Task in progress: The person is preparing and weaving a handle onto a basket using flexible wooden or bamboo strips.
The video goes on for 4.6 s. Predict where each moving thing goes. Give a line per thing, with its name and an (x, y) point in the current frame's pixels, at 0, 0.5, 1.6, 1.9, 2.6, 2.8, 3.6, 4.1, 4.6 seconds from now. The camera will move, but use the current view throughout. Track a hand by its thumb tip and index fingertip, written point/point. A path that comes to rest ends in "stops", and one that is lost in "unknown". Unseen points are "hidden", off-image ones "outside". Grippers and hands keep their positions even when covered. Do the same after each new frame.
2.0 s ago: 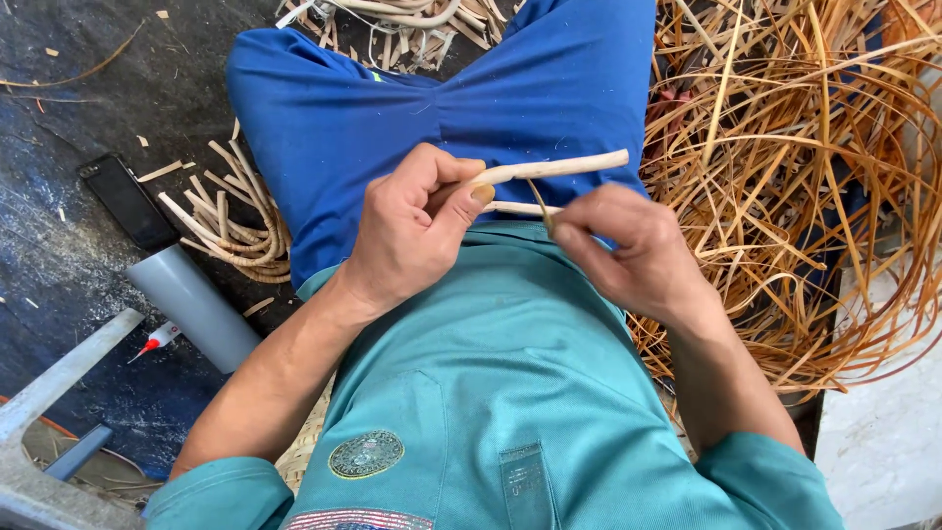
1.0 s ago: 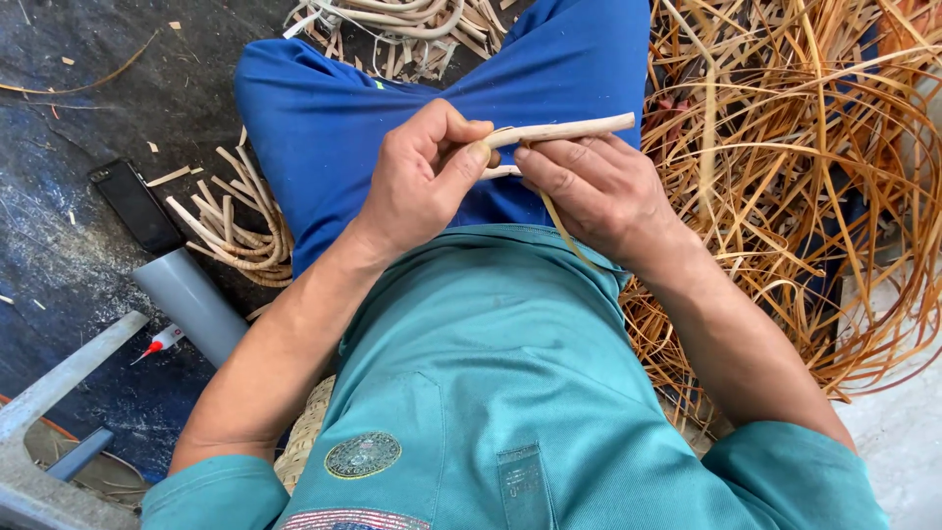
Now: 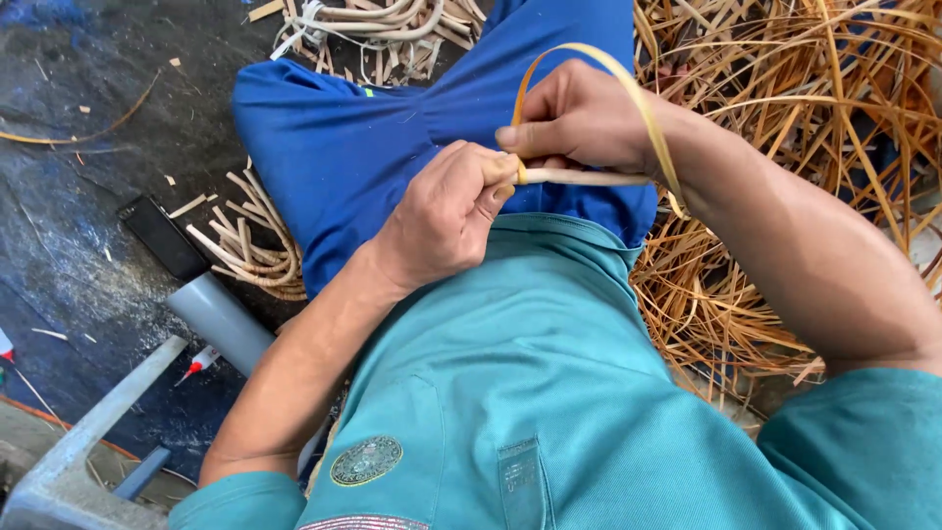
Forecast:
U-shaped rattan handle: (530, 175) (524, 147) (520, 162) (543, 188) (567, 210) (549, 188) (543, 210) (553, 206) (541, 171)
long yellow binding strip: (603, 62) (683, 133) (581, 258) (615, 164) (627, 116) (684, 183) (604, 204) (622, 116) (690, 139)
left hand: (508, 183)/(509, 171) (502, 155)/(504, 145) (526, 181)/(524, 177) (519, 200)/(506, 205) (542, 215)/(543, 205) (526, 192)/(523, 187) (525, 221)/(518, 209) (534, 208)/(535, 190) (520, 179)/(529, 173)
right hand: (501, 140)/(519, 166) (705, 110)/(721, 116) (539, 172)/(536, 165) (530, 150)/(539, 140) (533, 191)/(530, 210) (655, 154)/(671, 178) (543, 182)/(545, 170) (523, 176)/(527, 197) (794, 63)/(822, 68)

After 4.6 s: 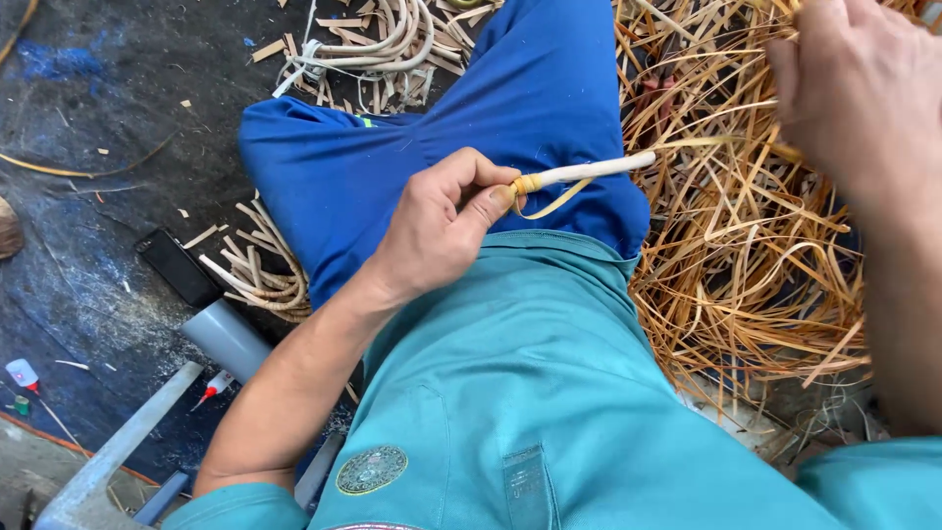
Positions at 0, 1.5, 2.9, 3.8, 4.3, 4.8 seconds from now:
U-shaped rattan handle: (530, 183) (551, 236) (527, 206) (557, 236) (553, 229) (531, 190)
long yellow binding strip: (677, 144) (618, 225) (575, 309) (625, 211) (645, 183) (665, 242)
left hand: (510, 192)/(519, 186) (528, 236)/(529, 211) (499, 213)/(513, 209) (527, 245)/(524, 221) (528, 233)/(538, 216) (506, 201)/(513, 197)
right hand: (780, 63)/(809, 66) (529, 196)/(534, 221) (528, 281)/(526, 261) (534, 183)/(535, 200) (552, 199)/(552, 218) (776, 199)/(794, 231)

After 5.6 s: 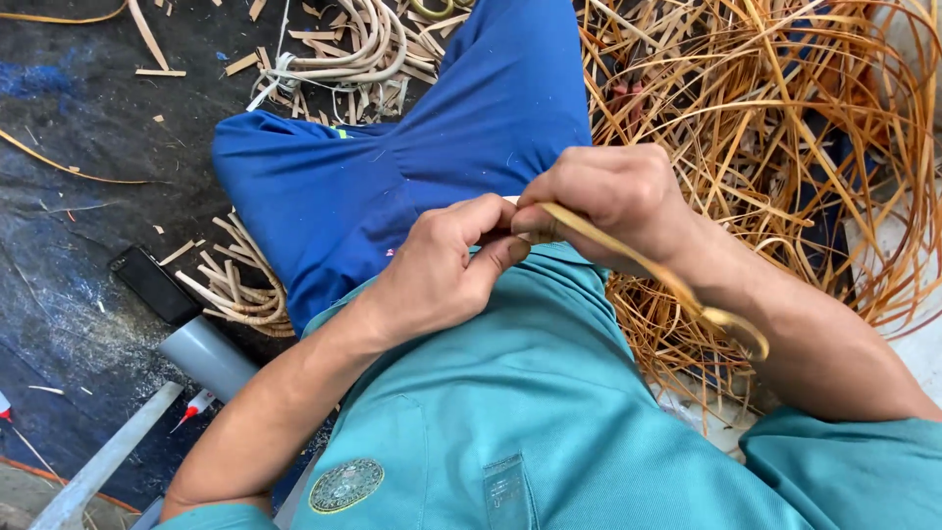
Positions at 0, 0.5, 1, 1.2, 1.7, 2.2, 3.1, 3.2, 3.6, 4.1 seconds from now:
U-shaped rattan handle: (533, 236) (535, 208) (518, 181) (505, 224) (546, 237) (525, 201) (552, 227) (554, 221) (541, 185) (525, 176)
long yellow binding strip: (618, 247) (609, 160) (558, 352) (572, 324) (625, 147) (594, 227) (492, 121) (492, 114) (531, 182) (624, 235)
left hand: (521, 242)/(526, 227) (510, 218)/(514, 192) (488, 194)/(507, 175) (512, 217)/(528, 201) (516, 243)/(522, 214) (499, 212)/(507, 206) (524, 232)/(530, 203) (524, 228)/(532, 208) (515, 196)/(519, 186) (502, 191)/(512, 184)
right hand: (518, 216)/(531, 203) (517, 173)/(528, 166) (492, 260)/(508, 240) (502, 239)/(524, 216) (515, 195)/(524, 219) (725, 163)/(746, 178) (523, 172)/(535, 199) (515, 177)/(527, 206) (551, 230)/(591, 205) (724, 205)/(745, 197)

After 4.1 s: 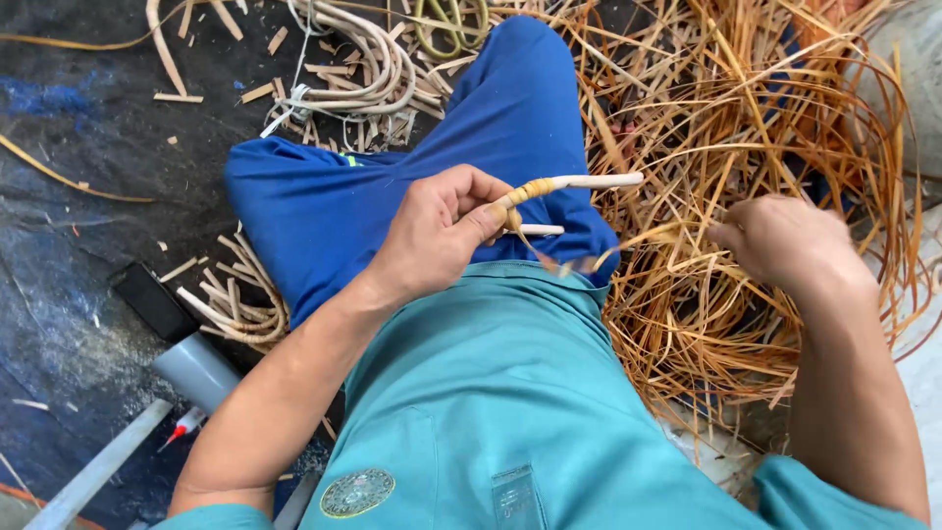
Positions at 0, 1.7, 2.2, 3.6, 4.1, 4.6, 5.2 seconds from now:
U-shaped rattan handle: (524, 193) (532, 219) (497, 211) (199, 149) (371, 126) (397, 157) (434, 186)
long yellow binding strip: (618, 250) (608, 245) (694, 218) (393, 160) (416, 158) (499, 234) (484, 305)
left hand: (502, 207)/(511, 201) (506, 232)/(506, 227) (483, 221)/(486, 216) (189, 165)/(185, 163) (364, 158)/(363, 151) (374, 167)/(379, 159) (453, 220)/(457, 212)
right hand: (712, 224)/(732, 216) (649, 235)/(653, 206) unknown

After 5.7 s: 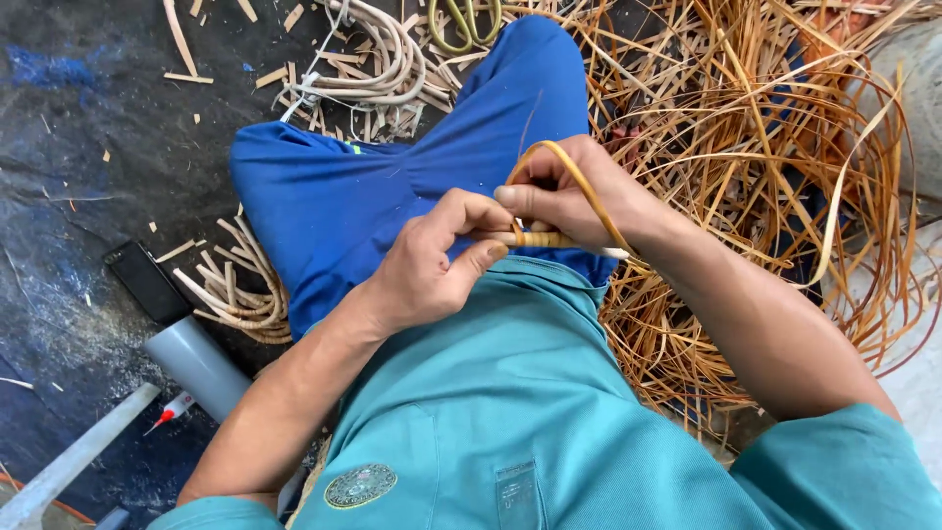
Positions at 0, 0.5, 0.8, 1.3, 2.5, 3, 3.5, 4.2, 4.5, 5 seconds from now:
U-shaped rattan handle: (527, 238) (520, 200) (505, 179) (505, 187) (514, 198) (517, 182) (525, 218) (535, 222) (516, 205) (519, 190)
long yellow binding strip: (577, 174) (585, 167) (603, 178) (542, 284) (586, 208) (557, 249) (551, 275) (593, 230) (590, 197) (602, 272)
left hand: (504, 247)/(501, 227) (494, 210)/(504, 191) (480, 195)/(492, 173) (482, 202)/(497, 187) (489, 200)/(494, 189) (495, 197)/(507, 187) (528, 242)/(532, 234) (520, 229)/(524, 214) (490, 210)/(493, 198) (498, 208)/(501, 199)
right hand: (502, 195)/(508, 205) (593, 152)/(579, 168) (634, 192)/(625, 187) (538, 225)/(527, 198) (600, 217)/(596, 174) (581, 241)/(576, 219) (535, 223)/(541, 209) (572, 212)/(574, 184) (640, 243)/(640, 213) (643, 279)/(637, 245)

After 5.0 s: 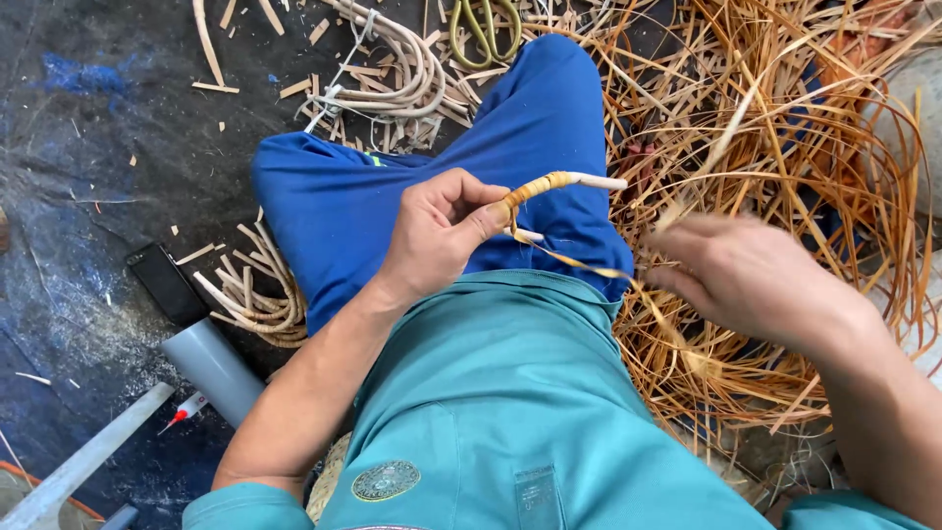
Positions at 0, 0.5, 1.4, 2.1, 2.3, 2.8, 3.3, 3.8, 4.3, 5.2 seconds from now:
U-shaped rattan handle: (524, 191) (542, 207) (584, 251) (515, 198) (531, 214) (541, 233) (577, 241) (576, 250) (510, 250) (452, 234)
long yellow binding strip: (606, 272) (545, 235) (709, 254) (717, 194) (718, 214) (725, 215) (742, 180) (760, 218) (708, 238) (736, 216)
left hand: (503, 209)/(506, 201) (522, 231)/(527, 220) (579, 326)/(624, 318) (505, 253)/(510, 240) (505, 262)/(511, 225) (516, 270)/(517, 248) (543, 294)/(549, 271) (538, 306)/(550, 275) (504, 301)/(496, 272) (450, 287)/(437, 252)
right hand: (648, 279)/(642, 246) (553, 244)/(544, 231) (605, 300)/(601, 284) (534, 252)/(535, 243) (550, 222)/(541, 214) (561, 224)/(546, 216) (598, 237)/(579, 221) (592, 238)/(573, 219) (567, 255)/(551, 244) (524, 227)/(510, 221)

